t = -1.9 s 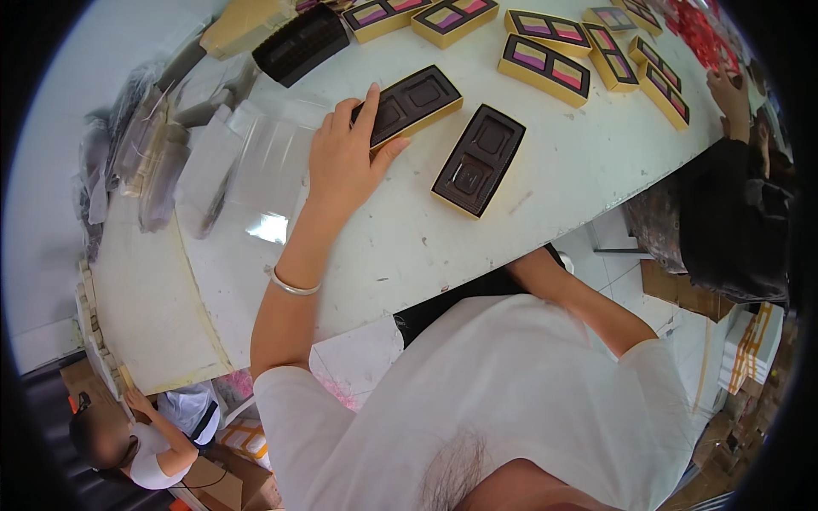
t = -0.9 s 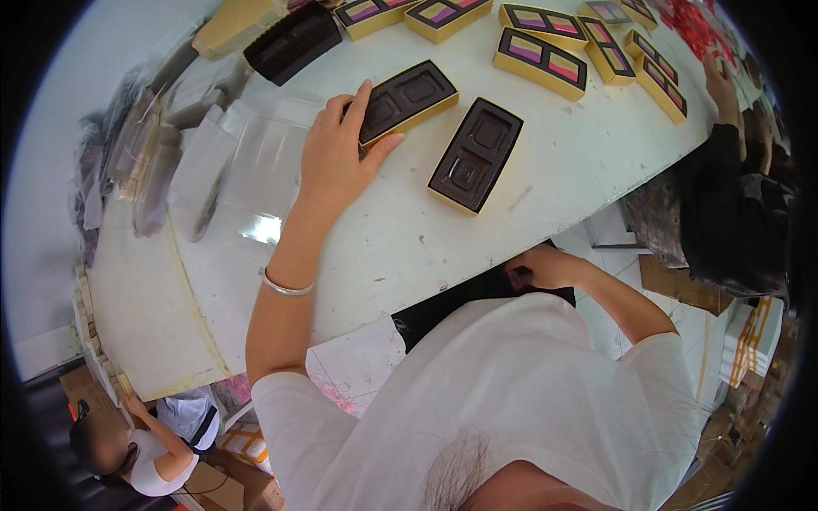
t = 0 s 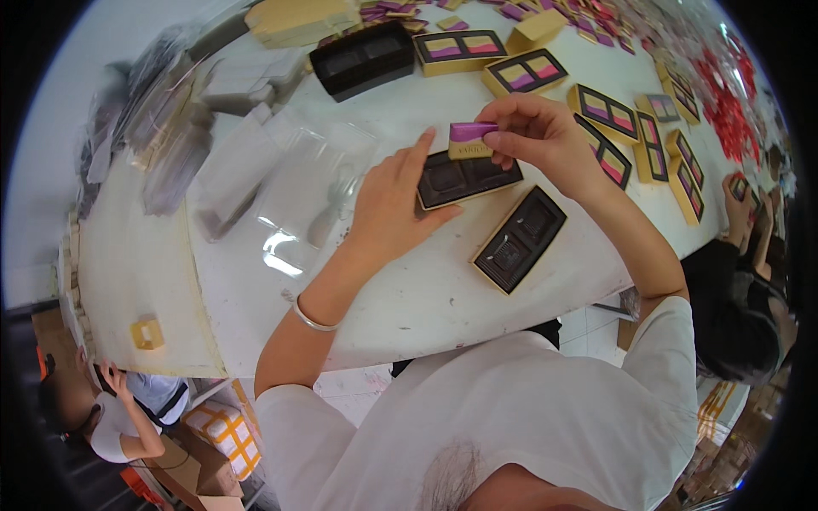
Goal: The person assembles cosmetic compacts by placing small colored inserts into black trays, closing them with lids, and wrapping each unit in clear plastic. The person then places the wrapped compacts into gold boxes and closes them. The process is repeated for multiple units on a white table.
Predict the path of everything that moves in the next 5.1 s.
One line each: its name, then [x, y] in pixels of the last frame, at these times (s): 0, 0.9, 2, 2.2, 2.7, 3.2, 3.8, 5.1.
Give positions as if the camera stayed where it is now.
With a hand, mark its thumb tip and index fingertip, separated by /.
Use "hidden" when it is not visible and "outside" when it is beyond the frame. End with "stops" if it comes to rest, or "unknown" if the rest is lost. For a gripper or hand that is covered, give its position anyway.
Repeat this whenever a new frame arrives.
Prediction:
gold box with black tray: [520, 239] [520, 239] [520, 239] [520, 239] [497, 229] [478, 231] [483, 234] [487, 228]
purple and gold square packet: [472, 141] [437, 185] [445, 176] [445, 175] [451, 181] [443, 190] [446, 193] [462, 183]
purple and gold square packet: hidden hidden [525, 154] [500, 255] [472, 253] [457, 251] [458, 255] [468, 242]
pink and gold square packet: hidden hidden hidden hidden hidden hidden [603, 10] [487, 161]
left hand: [454, 212]/[427, 129] [452, 217]/[420, 129] [468, 217]/[430, 168] [468, 225]/[438, 173] [462, 228]/[438, 180] [457, 246]/[450, 187] [457, 247]/[451, 188] [489, 223]/[466, 137]
right hand: [489, 140]/[479, 125] [448, 200]/[447, 185] [521, 177]/[522, 147] [498, 283]/[507, 263] [468, 261]/[471, 257] [587, 13]/[599, 4] [596, 13]/[596, 4] [503, 184]/[493, 169]

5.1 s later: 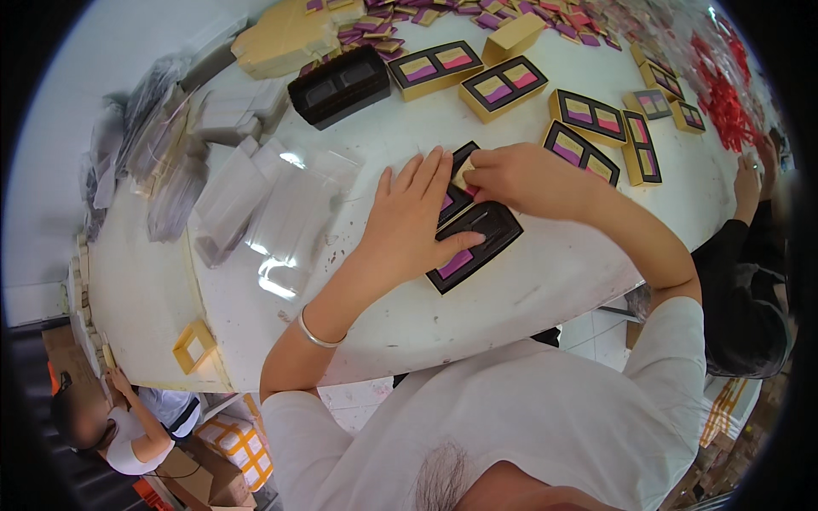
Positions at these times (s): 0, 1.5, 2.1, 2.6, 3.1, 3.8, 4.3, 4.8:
gold box with black tray: [450, 185] [452, 183] [452, 181] [442, 193] [569, 134] [582, 120] stops
gold box with black tray: [472, 245] [469, 258] [469, 242] [459, 250] [570, 169] [593, 161] stops
purple and gold square packet: [445, 202] [432, 191] [433, 194] [428, 207] [559, 129] [576, 116] stops
purple and gold square packet: [452, 261] [455, 263] [453, 255] [447, 259] [563, 174] hidden hidden [580, 156]
pink and gold square packet: [468, 179] [470, 175] [470, 173] [465, 174] [532, 149] [605, 124] stops
pink and gold square packet: hidden [495, 221] [483, 232] hidden hidden [609, 166] stops
gold box base: [193, 346] [193, 346] [193, 346] [193, 346] [193, 346] [366, 358] [448, 256] [470, 247]
black plastic tray: hidden hidden hidden hidden hidden [339, 79] [391, 95] [470, 240]
filled gold box: [582, 156] [582, 156] [582, 156] [582, 156] [640, 158] stops
left hand: [474, 240]/[446, 156] [476, 229]/[476, 231] [469, 275]/[461, 197] [457, 262]/[436, 204] [234, 317]/[186, 304] [357, 383]/[330, 335] [429, 289]/[418, 222] [446, 268]/[448, 203]
right hand: [486, 201]/[476, 186] [520, 243]/[507, 243] [493, 239]/[501, 228] [463, 267]/[448, 201] [583, 171]/[571, 133] [381, 94]/[369, 82] [414, 112]/[399, 88] [478, 227]/[478, 208]

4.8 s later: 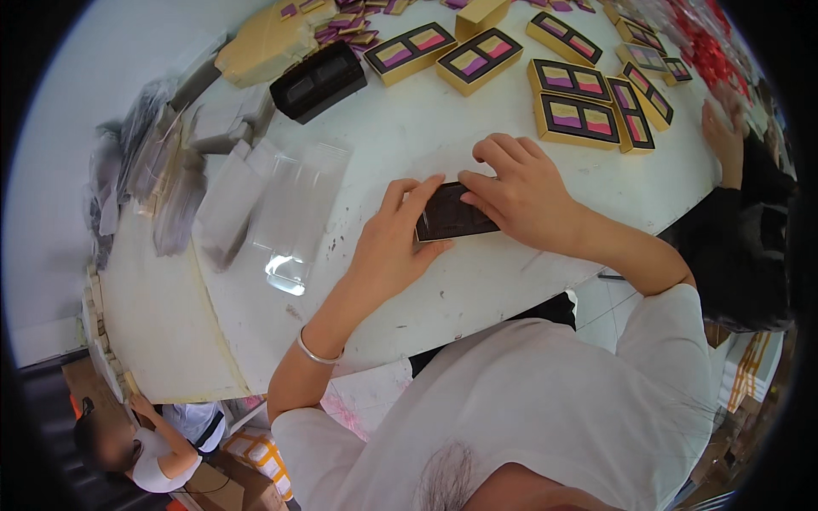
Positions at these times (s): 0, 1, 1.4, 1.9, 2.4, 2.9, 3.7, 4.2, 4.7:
gold box base: [465, 217] [474, 203] [470, 198] [455, 190] [453, 185] [451, 185] [449, 184] [452, 189] [485, 218]
black plastic tray: [465, 211] [473, 197] [470, 193] [456, 187] [453, 182] [451, 182] [449, 182] [451, 186] [485, 215]
purple and gold square packet: hidden hidden [394, 7] [388, 27] [438, 214] [437, 209] [430, 196] [433, 202] [463, 224]
pink and gold square packet: hidden hidden hidden hidden hidden hidden hidden outside [442, 119]
left hand: [446, 244]/[438, 178] [455, 241]/[438, 179] [455, 235]/[429, 179] [448, 229]/[412, 182] [443, 230]/[411, 176] [443, 225]/[410, 173] [441, 223]/[408, 171] [441, 227]/[409, 176] [462, 253]/[445, 195]
right hand: [471, 197]/[468, 178] [493, 138]/[475, 105] [392, 19]/[387, 4] [387, 44]/[390, 34] [456, 230]/[434, 203] [436, 228]/[438, 206] outside outside [466, 136]/[445, 118]

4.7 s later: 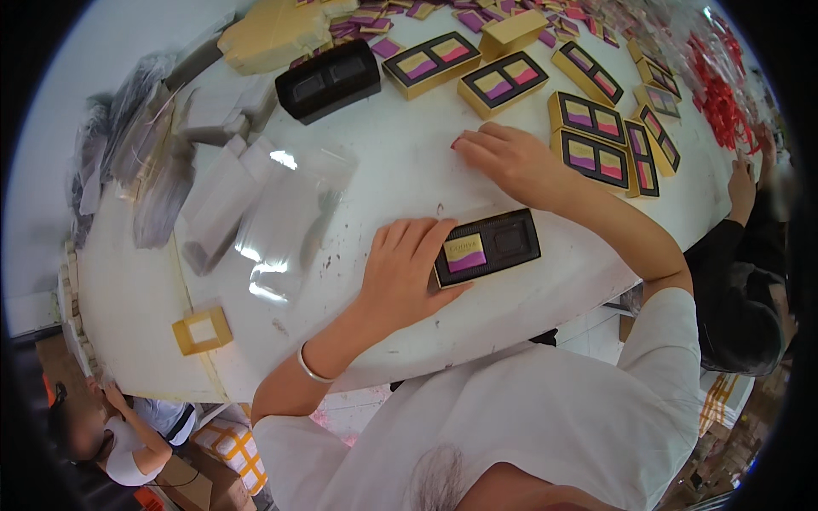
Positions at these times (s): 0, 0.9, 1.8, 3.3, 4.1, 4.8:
gold box base: [487, 250] [478, 235] [487, 197] [487, 205] stops
black plastic tray: [487, 247] [478, 232] [491, 196] [488, 203] stops
purple and gold square packet: [464, 253] [458, 240] [470, 205] stops
pink and gold square packet: [460, 144] [504, 234] [507, 199] stops
gold box base: [202, 331] [202, 331] [209, 354] [480, 297] [471, 299] [472, 290]
left hand: [460, 282]/[452, 224] [457, 271]/[443, 212] [233, 370]/[202, 333] [451, 323]/[451, 260] [442, 326]/[442, 260] [438, 319]/[454, 265]
right hand: [479, 163]/[460, 141] [517, 249]/[512, 239] [523, 217]/[510, 181] [529, 294]/[522, 274] [523, 319]/[515, 304] [525, 278]/[515, 262]

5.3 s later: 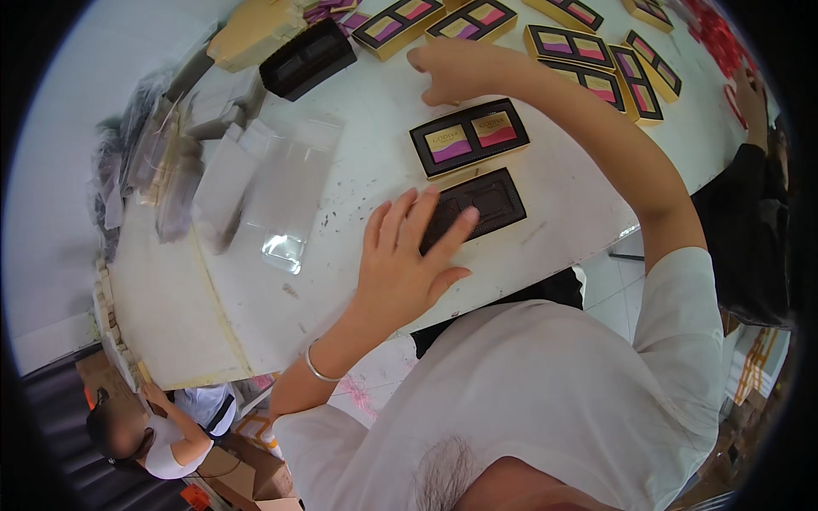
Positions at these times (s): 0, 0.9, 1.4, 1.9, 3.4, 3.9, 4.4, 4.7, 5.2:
pink and gold square packet: [437, 95] [497, 206] [502, 206] [503, 206] hidden hidden hidden hidden [504, 149]
gold box base: [470, 211] [486, 214] [493, 217] [493, 216] [472, 209] [471, 210] [482, 219] [471, 165] [483, 164]
black plastic tray: [470, 207] [485, 211] [492, 214] [493, 213] [471, 207] [470, 208] [481, 218] [472, 162] [483, 161]
purple and gold square packet: hidden hidden hidden outside [457, 217] [449, 219] [469, 228] [458, 166] [461, 172]
clear plastic sleeve: [291, 192] [291, 192] [291, 192] [291, 192] [291, 192] [291, 192] [291, 192] [294, 176] [273, 137]
left hand: [462, 269]/[470, 213] [473, 248]/[479, 209] [480, 251]/[495, 220] [480, 248]/[492, 211] [451, 254]/[425, 192] [455, 256]/[438, 188] [366, 201]/[311, 158] [321, 211]/[291, 186] [224, 165]/[278, 137]
right hand: [430, 89]/[426, 73] [492, 229]/[501, 218] [397, 17]/[406, 8] outside [481, 219]/[457, 198] [466, 227]/[470, 227] [467, 251]/[435, 188] [459, 180]/[436, 129] [435, 81]/[405, 10]

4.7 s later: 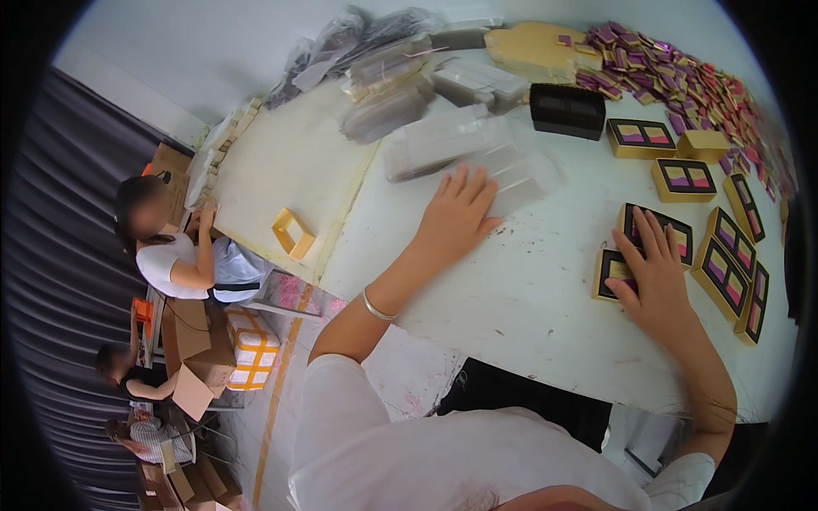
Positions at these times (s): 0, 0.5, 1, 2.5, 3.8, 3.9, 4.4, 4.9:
clear plastic sleeve: [505, 179] [554, 139] [662, 175] [671, 122] [658, 152] [656, 167] [649, 162] [645, 165]
left hand: [496, 221]/[494, 184] [508, 120]/[542, 141] [625, 185]/[622, 178] [581, 70]/[635, 71] [652, 192]/[655, 102] [639, 190]/[652, 99] [648, 168]/[640, 87] [653, 139]/[639, 103]
right hand: [610, 283]/[622, 235] [664, 198]/[676, 139] [667, 165]/[679, 162] [700, 121]/[655, 82] [662, 170]/[648, 103] [667, 157]/[651, 107] [663, 149]/[638, 107] [658, 149]/[665, 106]

